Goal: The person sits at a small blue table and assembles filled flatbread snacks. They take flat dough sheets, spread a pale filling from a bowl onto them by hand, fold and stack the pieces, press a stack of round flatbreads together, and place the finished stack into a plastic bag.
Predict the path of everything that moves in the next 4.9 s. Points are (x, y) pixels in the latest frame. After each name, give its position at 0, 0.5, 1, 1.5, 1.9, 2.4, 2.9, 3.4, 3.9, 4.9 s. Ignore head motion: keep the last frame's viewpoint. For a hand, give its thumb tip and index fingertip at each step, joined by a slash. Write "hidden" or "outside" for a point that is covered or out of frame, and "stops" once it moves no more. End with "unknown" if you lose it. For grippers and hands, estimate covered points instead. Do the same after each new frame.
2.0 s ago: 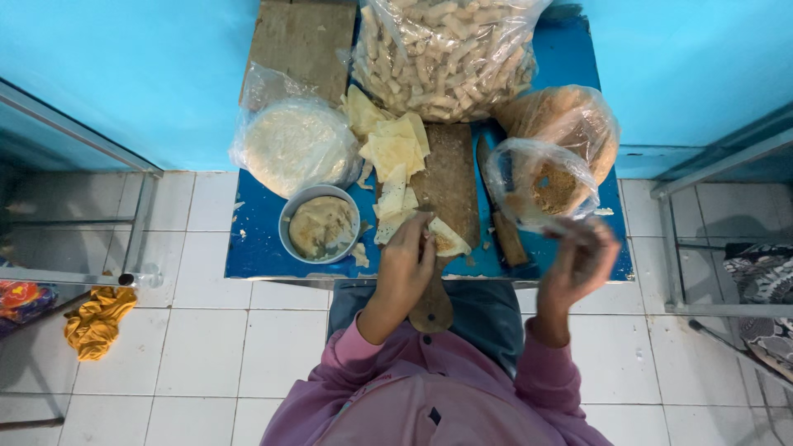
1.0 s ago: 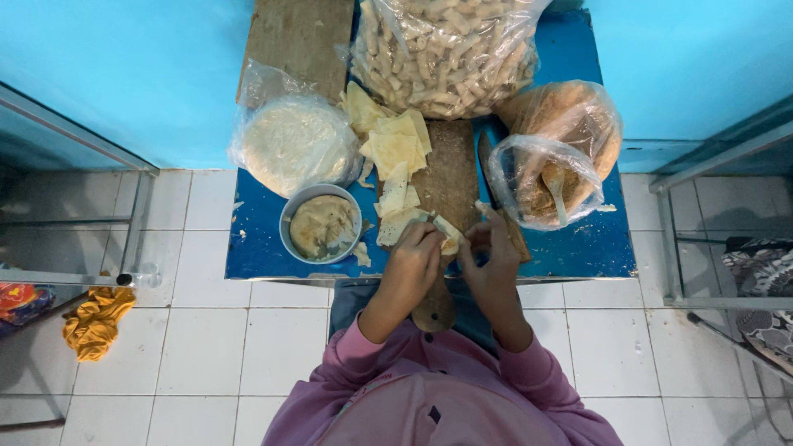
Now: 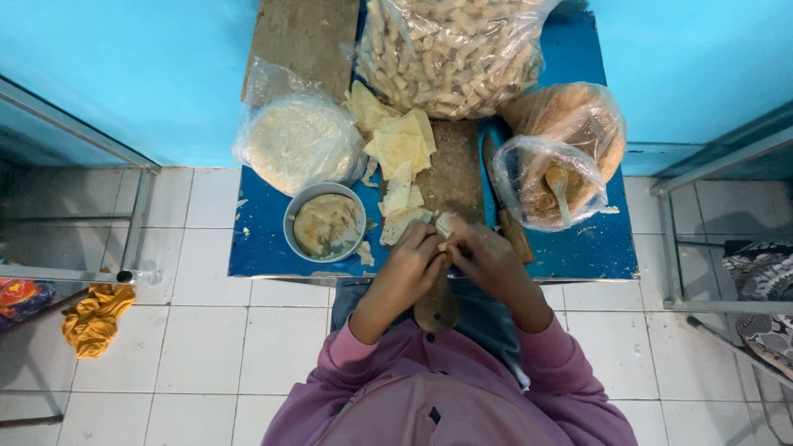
small pale dough wrapper: (445, 228) (445, 227) (442, 224) (444, 220) (443, 216) (441, 209) (453, 237) hidden hidden hidden
small pale dough wrapper: (398, 225) (398, 225) (398, 225) (398, 225) (398, 225) (398, 225) (399, 228) (401, 231) (398, 226) (451, 217)
left hand: (440, 258)/(442, 244) (438, 238)/(441, 229) (440, 243)/(440, 234) (438, 233)/(441, 226) (438, 229)/(441, 220) (428, 220)/(432, 195) (437, 243)/(433, 209) (392, 246)/(385, 223) (386, 240)/(381, 220) (433, 221)/(424, 195)
right hand: (449, 249)/(450, 216) (453, 237)/(459, 202) (453, 243)/(450, 218) (458, 229)/(450, 201) (451, 229)/(447, 204) (453, 221)/(443, 193) (448, 243)/(441, 187) (482, 141)/(472, 114) (410, 217)/(391, 188) (456, 193)/(455, 161)

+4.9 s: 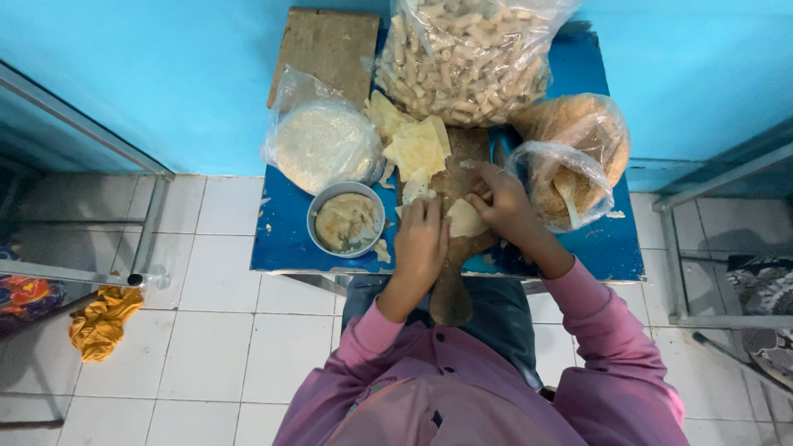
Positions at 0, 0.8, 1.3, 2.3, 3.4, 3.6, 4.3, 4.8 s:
small bowl of pale paste: (346, 221) (372, 220) (371, 223) (348, 215) stops
white plastic spoon: (569, 198) (569, 198) (569, 198) (569, 198) (575, 198) (571, 199) (582, 187) (584, 195)
small pale dough wrapper: (465, 219) (466, 217) (466, 217) (460, 220) (474, 219) (481, 220) (475, 218) (464, 225)
left hand: (449, 221)/(441, 196) (387, 258)/(351, 208) (388, 258)/(351, 210) (446, 237)/(441, 215) (453, 237)/(446, 216) (459, 227)/(455, 203) (451, 212)/(447, 200) (440, 229)/(434, 203)
right hand: (469, 198)/(469, 168) (404, 235)/(381, 216) (397, 236)/(383, 227) (485, 227)/(467, 201) (573, 208)/(581, 190) (572, 218)/(592, 201) (595, 195)/(603, 183) (618, 200)/(630, 187)

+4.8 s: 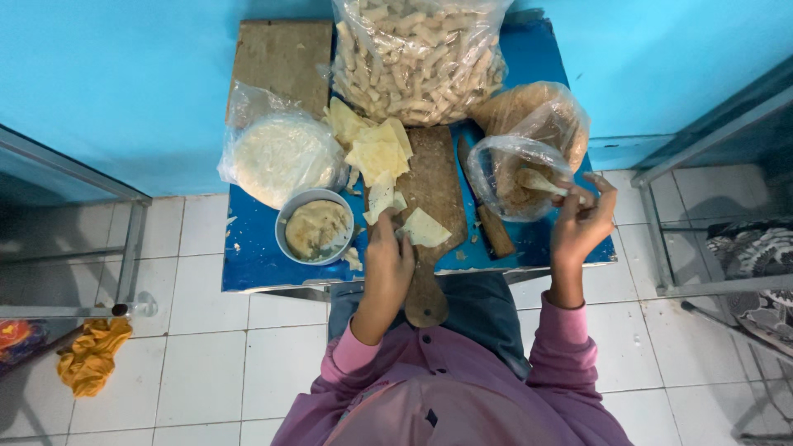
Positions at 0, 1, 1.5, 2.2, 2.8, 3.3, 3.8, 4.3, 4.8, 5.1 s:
white plastic spoon: (545, 186) (434, 234) (536, 183) (521, 189) stops
small pale dough wrapper: (425, 229) (423, 225) (422, 228) (424, 226) (416, 222) (412, 221) stops
left hand: (404, 235)/(395, 209) (402, 230)/(390, 206) (411, 234)/(394, 205) (420, 237)/(416, 224) (416, 243)/(418, 233) (414, 244)/(416, 236) (412, 237)/(414, 231) (412, 229)/(412, 225) stops
right hand: (576, 188)/(587, 175) (461, 254)/(460, 249) (545, 209)/(551, 203) (443, 233)/(453, 207) (431, 235)/(443, 203) (430, 247)/(426, 212) (427, 236)/(427, 197) (426, 231)/(424, 208) (425, 231)/(419, 201) (425, 225)/(417, 195)

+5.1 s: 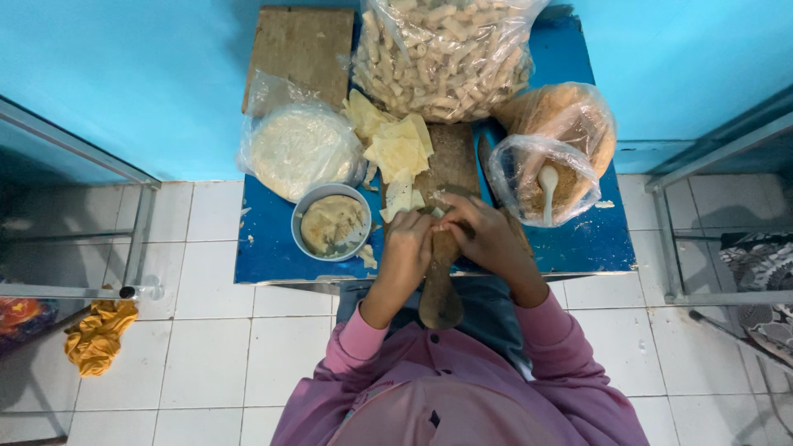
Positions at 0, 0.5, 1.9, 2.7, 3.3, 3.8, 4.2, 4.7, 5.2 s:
small bowl of pale paste: (331, 223) (331, 223) (331, 223) (331, 223) (331, 223) (332, 224) (346, 226) (352, 229) (351, 229)
small pale dough wrapper: (437, 216) (437, 215) (449, 236) hidden hidden hidden hidden hidden hidden
small pale dough wrapper: (399, 193) (399, 193) (399, 193) (391, 194) (432, 171) (439, 227) (445, 225) stops
left hand: (429, 231)/(435, 223) (430, 224)/(431, 217) (423, 234)/(414, 209) (384, 237)/(382, 225) (376, 237)/(374, 228) (350, 250)/(300, 226) (368, 253)/(305, 214) (374, 258)/(338, 225) (375, 260)/(338, 225)
right hand: (449, 225)/(443, 195) (443, 231)/(441, 203) (451, 248)/(438, 197) (400, 193)/(375, 174) (445, 174)/(433, 146) (473, 237)/(451, 221) (414, 241)/(382, 223) (384, 241)/(366, 225) (389, 251)/(364, 241)

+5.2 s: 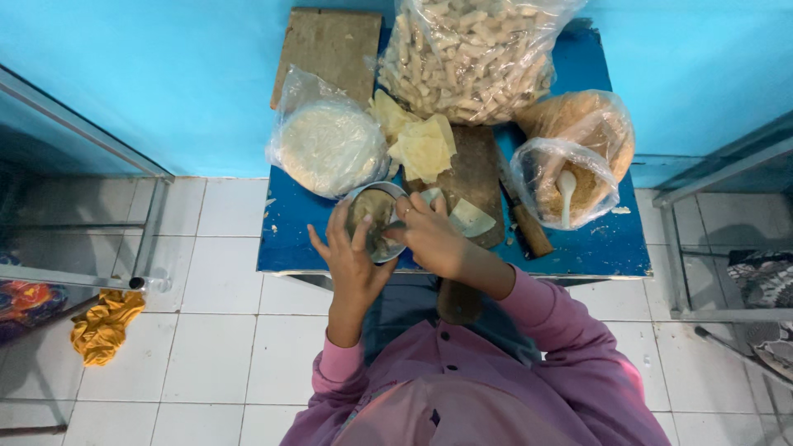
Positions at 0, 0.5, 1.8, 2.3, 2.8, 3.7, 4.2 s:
white plastic spoon: (566, 197) (566, 197) (574, 193) (584, 200) (598, 194) (607, 195) (491, 231)
small pale dough wrapper: (471, 219) (462, 221) (486, 218) (506, 221) (503, 220) (481, 229) (478, 227)
left hand: (399, 252)/(369, 215) (390, 244)/(329, 202) (462, 232)/(456, 213) (480, 210)/(482, 193) (475, 210)/(475, 193) (449, 231)/(450, 217) (451, 231)/(450, 218)
right hand: (412, 244)/(389, 233) (476, 216)/(455, 206) (573, 206)/(593, 188) (585, 218)/(594, 188) (604, 193)/(610, 180) (640, 206)/(659, 197) (524, 239)/(535, 231)

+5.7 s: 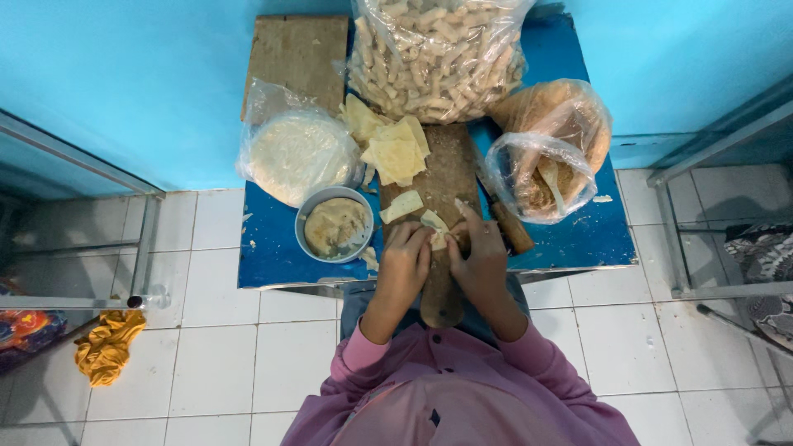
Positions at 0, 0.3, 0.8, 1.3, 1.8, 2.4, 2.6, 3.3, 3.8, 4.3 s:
small pale dough wrapper: (435, 228) (432, 228) (429, 226) (426, 223) (426, 222) (428, 218) (427, 216) (424, 213) (428, 218) hidden
left hand: (426, 242)/(431, 231) (426, 243)/(430, 231) (424, 244)/(427, 236) (422, 245)/(425, 234) (422, 237)/(425, 232) (423, 234)/(424, 227) (420, 230)/(423, 227) (421, 224)/(421, 213) (423, 226)/(412, 197) (409, 243)/(398, 213)
right hand: (450, 238)/(461, 204) (442, 234)/(464, 197) (440, 254)/(443, 213) (436, 250)/(436, 204) (438, 233)/(434, 201) (439, 232)/(428, 198) (439, 228)/(429, 199) (434, 223)/(427, 201) (437, 221)/(439, 183) (472, 193)/(464, 166)

